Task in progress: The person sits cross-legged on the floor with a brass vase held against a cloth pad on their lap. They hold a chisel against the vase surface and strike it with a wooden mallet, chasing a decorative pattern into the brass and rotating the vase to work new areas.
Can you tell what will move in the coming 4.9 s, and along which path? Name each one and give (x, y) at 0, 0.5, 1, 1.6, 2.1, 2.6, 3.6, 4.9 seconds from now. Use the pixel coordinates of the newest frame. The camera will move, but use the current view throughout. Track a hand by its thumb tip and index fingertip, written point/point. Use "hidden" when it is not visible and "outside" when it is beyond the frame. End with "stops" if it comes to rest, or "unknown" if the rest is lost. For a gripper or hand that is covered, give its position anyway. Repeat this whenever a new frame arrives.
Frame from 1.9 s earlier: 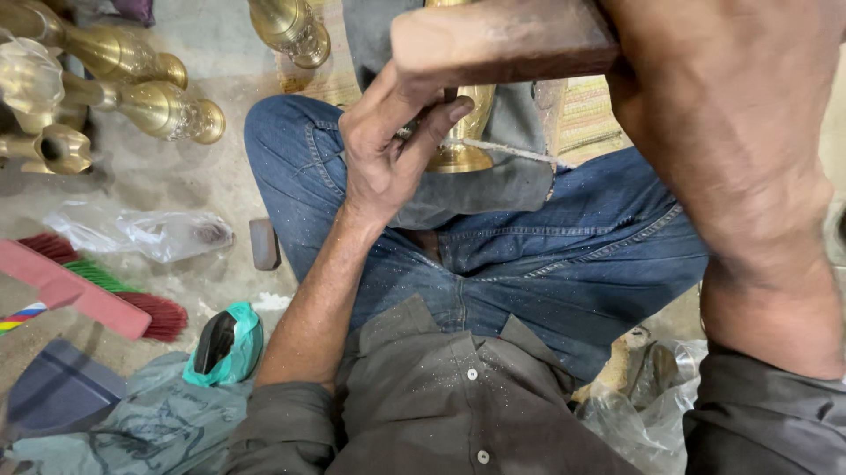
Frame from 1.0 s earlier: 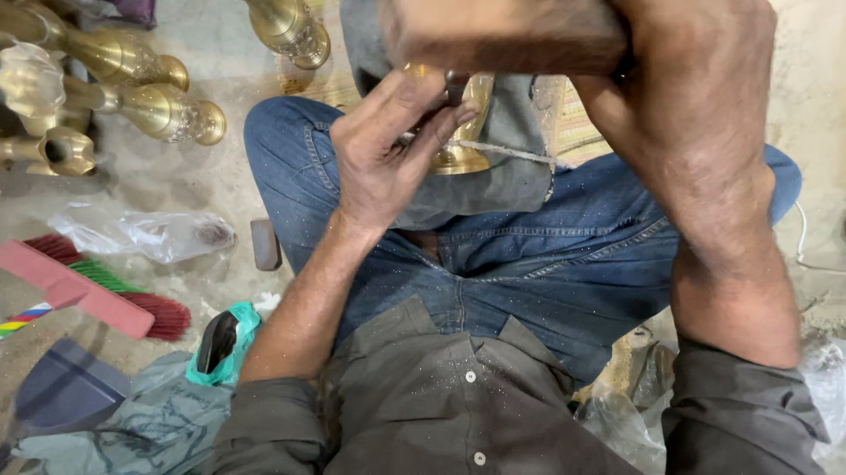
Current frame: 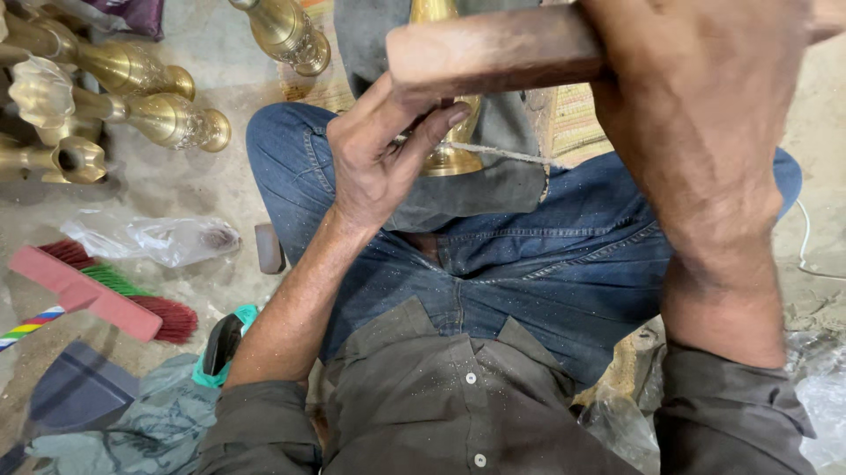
wooden mallet: (529, 49) (536, 34) (566, 29) (589, 36) (528, 53) (519, 29) (557, 12) (590, 17)
metal chisel: (446, 103) (454, 92) (458, 88) (458, 90) (453, 106) (444, 98) (460, 78) (459, 81)
right hand: (621, 60)/(617, 16) (589, 59)/(610, 4) (623, 78)/(604, 43) (623, 89)/(610, 47) (618, 87)/(611, 34) (513, 61)/(537, 3) (534, 36)/outside (577, 44)/(598, 30)

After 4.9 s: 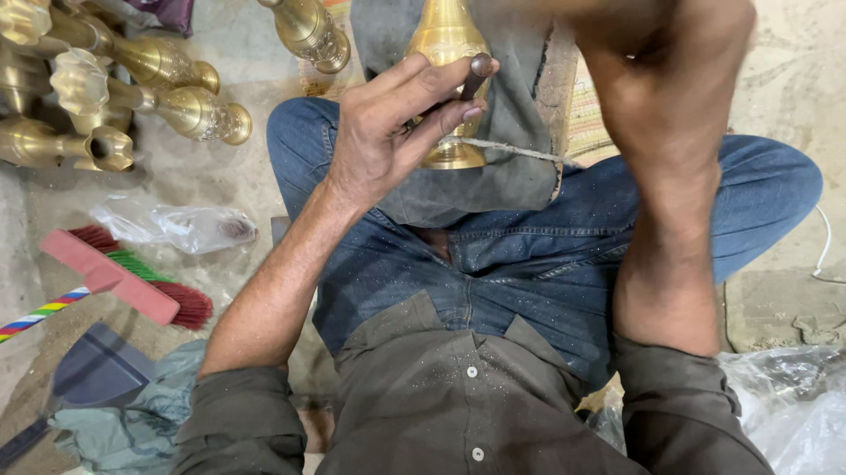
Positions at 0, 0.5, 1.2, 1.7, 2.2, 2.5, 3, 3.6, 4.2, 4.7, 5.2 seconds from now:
wooden mallet: (608, 16) (648, 23) (640, 29) (538, 44) (580, 26) (555, 29) (570, 37) (572, 39) (543, 17) (569, 17) (600, 18)
metal chisel: (475, 78) (478, 77) (478, 80) (480, 80) (482, 80) (472, 90) (470, 91) (466, 84) (456, 66) (458, 61) (460, 58)
left hand: (469, 115)/(475, 67) (474, 111)/(476, 59) (475, 114)/(476, 64) (476, 114)/(476, 80) (471, 118)/(479, 64) (470, 114)/(478, 73) (468, 118)/(478, 66) (458, 115)/(462, 74) (469, 99)/(453, 56) (468, 98)/(453, 49) (470, 96)/(454, 48)
right hand: (594, 43)/(616, 29) (604, 31)/(643, 23) (598, 35)/(637, 29) (592, 29)/(631, 27) (589, 20)/(629, 17) (589, 24)/(628, 24) (589, 33)/(631, 34) (598, 50)/(592, 15) (611, 35)/(627, 4) (618, 15)/outside (582, 28)/(590, 17)

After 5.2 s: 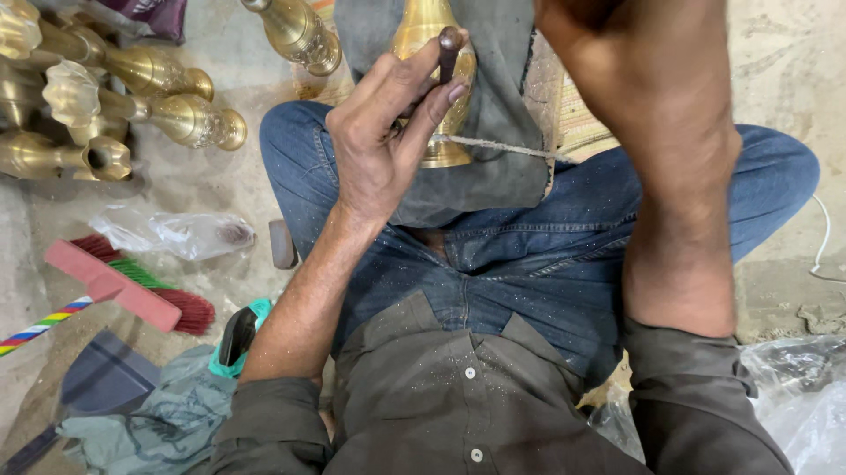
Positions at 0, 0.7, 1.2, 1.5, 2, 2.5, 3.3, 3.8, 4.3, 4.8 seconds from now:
wooden mallet: (588, 11) (591, 12) (593, 14) (486, 25) (491, 16) (511, 16) (542, 15) (524, 29) (605, 24) (454, 194)
metal chisel: (448, 57) (456, 64) (459, 62) (455, 75) (456, 67) (450, 88) (470, 71) (464, 84) (472, 74) (350, 59)
left hand: (460, 94)/(442, 46) (464, 97)/(451, 53) (461, 99)/(448, 53) (463, 100)/(454, 52) (463, 102)/(453, 56) (460, 109)/(454, 73) (470, 110)/(460, 63) (469, 109)/(462, 55) (466, 112)/(462, 60) (370, 74)/(359, 33)

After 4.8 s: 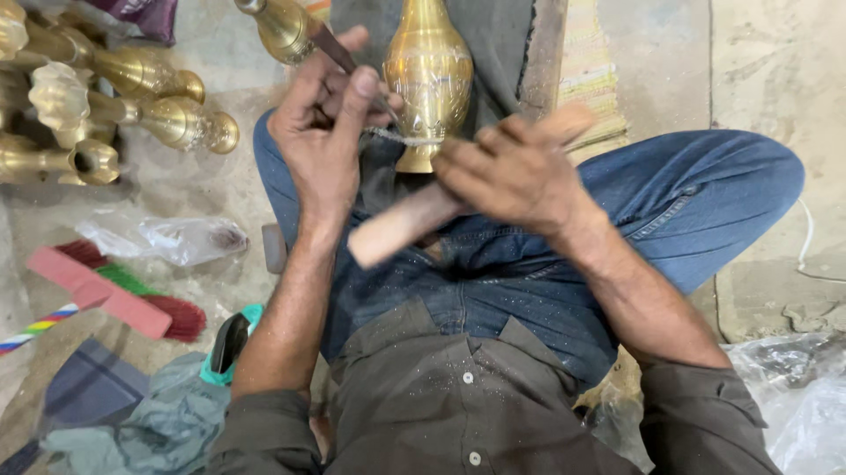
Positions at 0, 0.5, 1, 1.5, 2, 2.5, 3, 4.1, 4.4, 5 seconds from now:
wooden mallet: (449, 198) (526, 92) (464, 5) (641, 1) outside (508, 28) (510, 30) (505, 28) (589, 8) (596, 8)
metal chisel: (346, 63) (436, 77) (440, 78) (445, 87) (455, 78) (452, 88) (450, 90) (447, 90) (452, 72) (454, 73)
left hand: (367, 78)/(356, 37) (449, 107)/(436, 64) (458, 116)/(451, 80) (454, 115)/(447, 73) (460, 117)/(456, 69) (461, 114)/(455, 62) (459, 112)/(455, 63) (455, 109)/(455, 69) (454, 110)/(455, 63) (454, 108)/(456, 57)
right hand: (453, 173)/(442, 158) (517, 122)/(532, 85) (630, 13)/outside (589, 25)/outside (545, 13)/outside (580, 26)/outside (582, 7)/(590, 0) (543, 16)/outside (551, 15)/outside (589, 35)/outside

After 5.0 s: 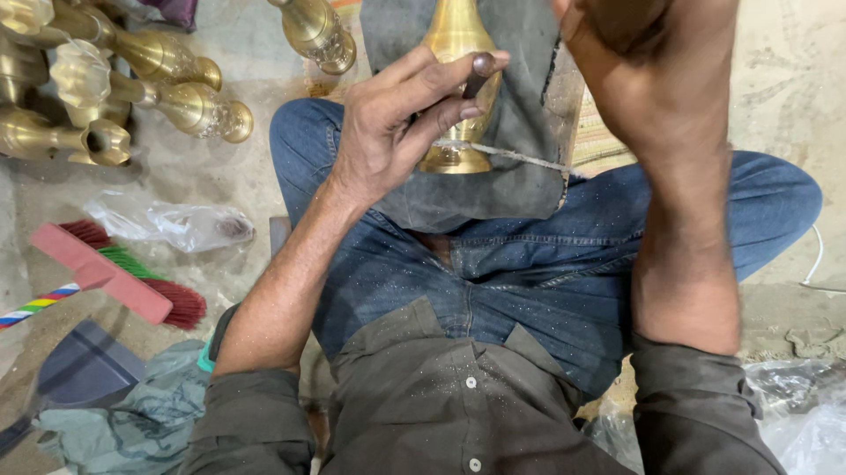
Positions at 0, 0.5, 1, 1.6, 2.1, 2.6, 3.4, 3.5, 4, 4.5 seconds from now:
wooden mallet: (624, 21) (524, 44) (549, 31) (544, 39) (633, 34) (528, 51) (526, 56) (533, 44) (497, 49) (529, 39)
metal chisel: (477, 77) (466, 83) (456, 90) (462, 94) (471, 78) hidden hidden hidden (409, 79) (391, 91)
left hand: (473, 112)/(480, 61) (472, 109)/(479, 63) (471, 112)/(482, 70) (464, 111)/(476, 71) (465, 112)/(474, 68) (463, 114)/(471, 67) (456, 118)/(465, 79) (435, 99)/(443, 79) (415, 103)/(405, 79) (407, 104)/(404, 77)
right hand: (614, 48)/outside (597, 33)/(604, 10) (590, 29)/outside (607, 42)/(603, 3) (614, 53)/outside (598, 49)/(601, 12) (575, 41)/(588, 12) (558, 45)/(574, 7) (471, 101)/(523, 44) (503, 98)/(532, 61)

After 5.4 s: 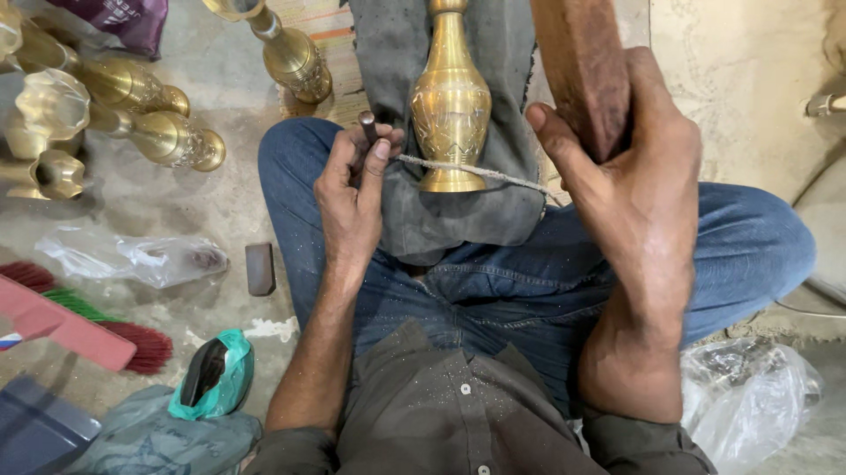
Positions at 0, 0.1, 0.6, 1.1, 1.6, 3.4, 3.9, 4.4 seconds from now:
wooden mallet: (586, 73) (596, 73) (579, 38) (570, 71) (575, 101) (502, 27) (446, 34) (481, 43)
metal chisel: (370, 131) (372, 130) (364, 144) (334, 91) hidden (440, 103) (431, 101) (439, 103)
left hand: (383, 144)/(385, 133) (382, 146)/(386, 136) (375, 157)/(373, 143) (347, 79)/(348, 64) (390, 85)/(394, 51) (458, 132)/(439, 89) (450, 129)/(421, 85) (458, 128)/(435, 87)
right hand: (536, 116)/(594, 102) (532, 112)/(600, 108) (530, 81)/(583, 76) (531, 60)/(559, 47) (530, 90)/(545, 71) (515, 57)/(534, 22) (547, 29)/(569, 6) (562, 35)/(581, 12)

